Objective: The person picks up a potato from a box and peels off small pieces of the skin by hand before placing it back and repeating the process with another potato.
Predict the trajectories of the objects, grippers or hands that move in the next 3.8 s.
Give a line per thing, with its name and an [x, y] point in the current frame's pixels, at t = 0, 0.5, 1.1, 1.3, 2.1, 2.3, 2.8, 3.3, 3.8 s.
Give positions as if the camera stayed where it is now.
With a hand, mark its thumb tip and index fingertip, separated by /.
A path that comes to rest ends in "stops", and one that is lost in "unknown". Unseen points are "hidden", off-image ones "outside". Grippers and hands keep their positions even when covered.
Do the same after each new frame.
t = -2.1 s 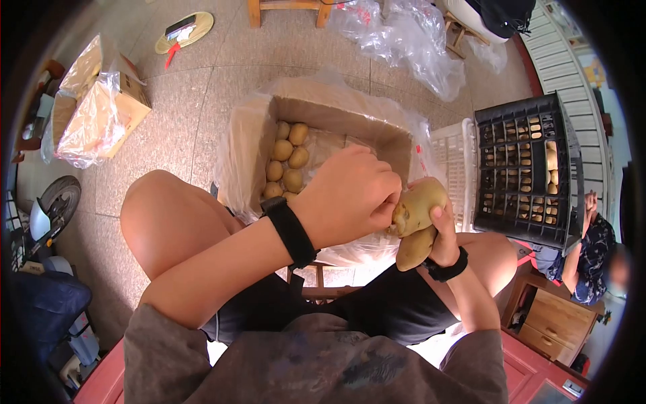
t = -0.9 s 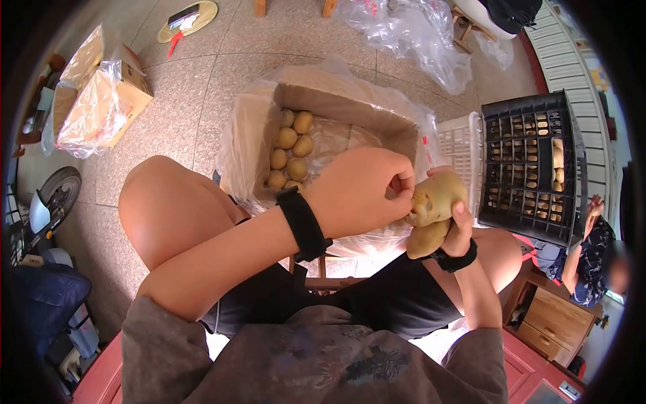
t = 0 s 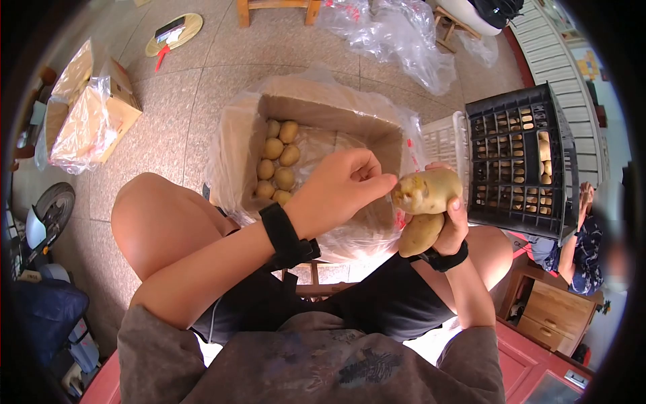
large potato with a damaged end: [428, 191] [376, 173] [307, 142] [279, 135] [231, 146] [232, 145] [252, 144] [344, 164] [409, 187]
small oval potato: [420, 234] [414, 242] [413, 228] [375, 229] [306, 133] stops
left hand: [385, 186]/[374, 187] [371, 156]/[384, 164] [293, 119]/[317, 129] [261, 113]/[289, 119] [207, 131]/[242, 130] [209, 133]/[246, 132] [228, 128]/[263, 132] [333, 164]/[336, 143] [397, 210]/[398, 160]
right hand: [457, 199]/[427, 170] [395, 206]/[399, 175] [411, 179]/[391, 192] [371, 198]/[363, 212] [310, 132]/[309, 137] [304, 144]/[311, 144] [306, 142]/[314, 130] [365, 175]/[334, 144] [429, 207]/[394, 160]

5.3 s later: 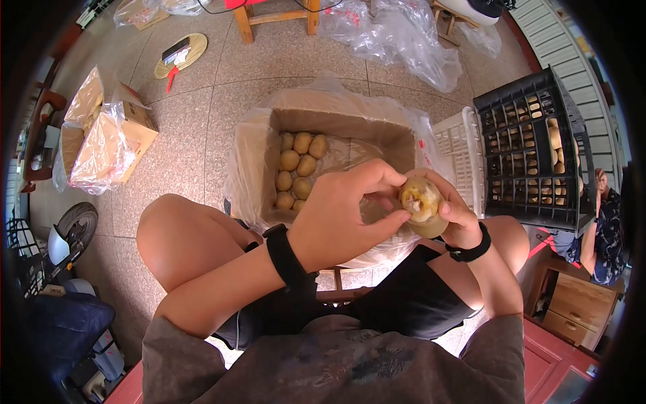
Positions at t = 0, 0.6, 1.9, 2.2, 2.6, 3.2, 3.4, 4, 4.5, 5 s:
large potato with a damaged end: [424, 206] [420, 211] [416, 212] [415, 212] [417, 205] [419, 197] [416, 196] [406, 187] [416, 194] [414, 196]
left hand: [402, 217]/[402, 185] [398, 217]/[398, 189] [393, 213]/[399, 189] [390, 213]/[396, 190] [395, 203]/[402, 174] [375, 173]/[371, 168] [384, 184]/[377, 169] [396, 191]/[389, 165] [395, 199]/[392, 190] [392, 194]/[389, 189]
right hand: [445, 206]/[402, 178] [434, 201]/[406, 186] [419, 208]/[410, 191] [415, 212]/[409, 190] [414, 211]/[415, 181] [443, 200]/[421, 166] [437, 203]/[419, 167] [417, 205]/[416, 163] [398, 222]/[405, 172] [394, 221]/[407, 177]

